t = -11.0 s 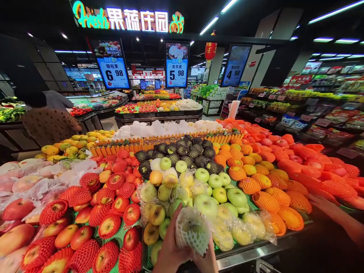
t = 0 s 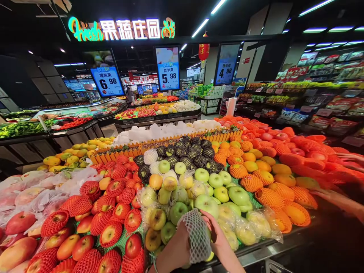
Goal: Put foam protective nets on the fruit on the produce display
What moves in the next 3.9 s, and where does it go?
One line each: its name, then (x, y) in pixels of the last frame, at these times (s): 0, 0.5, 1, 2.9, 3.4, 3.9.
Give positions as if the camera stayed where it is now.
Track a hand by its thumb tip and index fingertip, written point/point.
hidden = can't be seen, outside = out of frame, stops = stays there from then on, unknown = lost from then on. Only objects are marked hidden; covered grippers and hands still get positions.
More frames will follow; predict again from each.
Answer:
white foam net: (196, 235) (190, 229) (185, 224) (204, 224) (199, 230) (196, 232)
green apple: (199, 237) (194, 229) (190, 222) (205, 224) (200, 225) (196, 232)
right hand: (199, 236)/(199, 213) (194, 235)/(196, 235) (203, 229)/(201, 230) (216, 224)/(210, 209) (211, 236)/(209, 211) (202, 222)/(199, 209)

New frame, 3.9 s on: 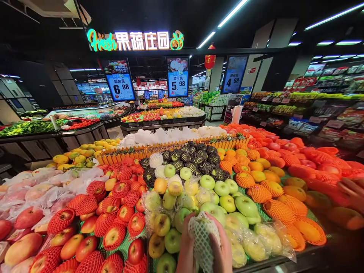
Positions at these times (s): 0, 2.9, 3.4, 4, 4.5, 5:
white foam net: (203, 240) (191, 249) (186, 246) (195, 241) (193, 242) (191, 241)
green apple: (203, 240) (193, 254) (187, 254) (195, 246) (192, 250) (191, 248)
left hand: (192, 231)/(195, 216) (172, 235)/(181, 225) unknown
right hand: (210, 230)/(206, 216) (206, 242)/(195, 234) (200, 259)/(191, 238) (191, 250)/(205, 225) (201, 255)/(203, 224) (198, 241)/(198, 226)

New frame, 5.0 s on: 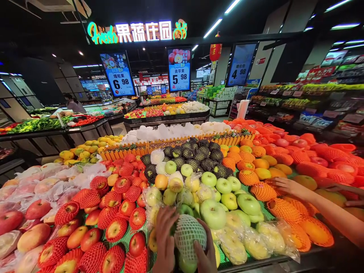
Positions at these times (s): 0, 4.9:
white foam net: (189, 237) (219, 156)
green apple: (189, 244) (219, 157)
left hand: (176, 229)/(181, 215) (152, 225)/(150, 222)

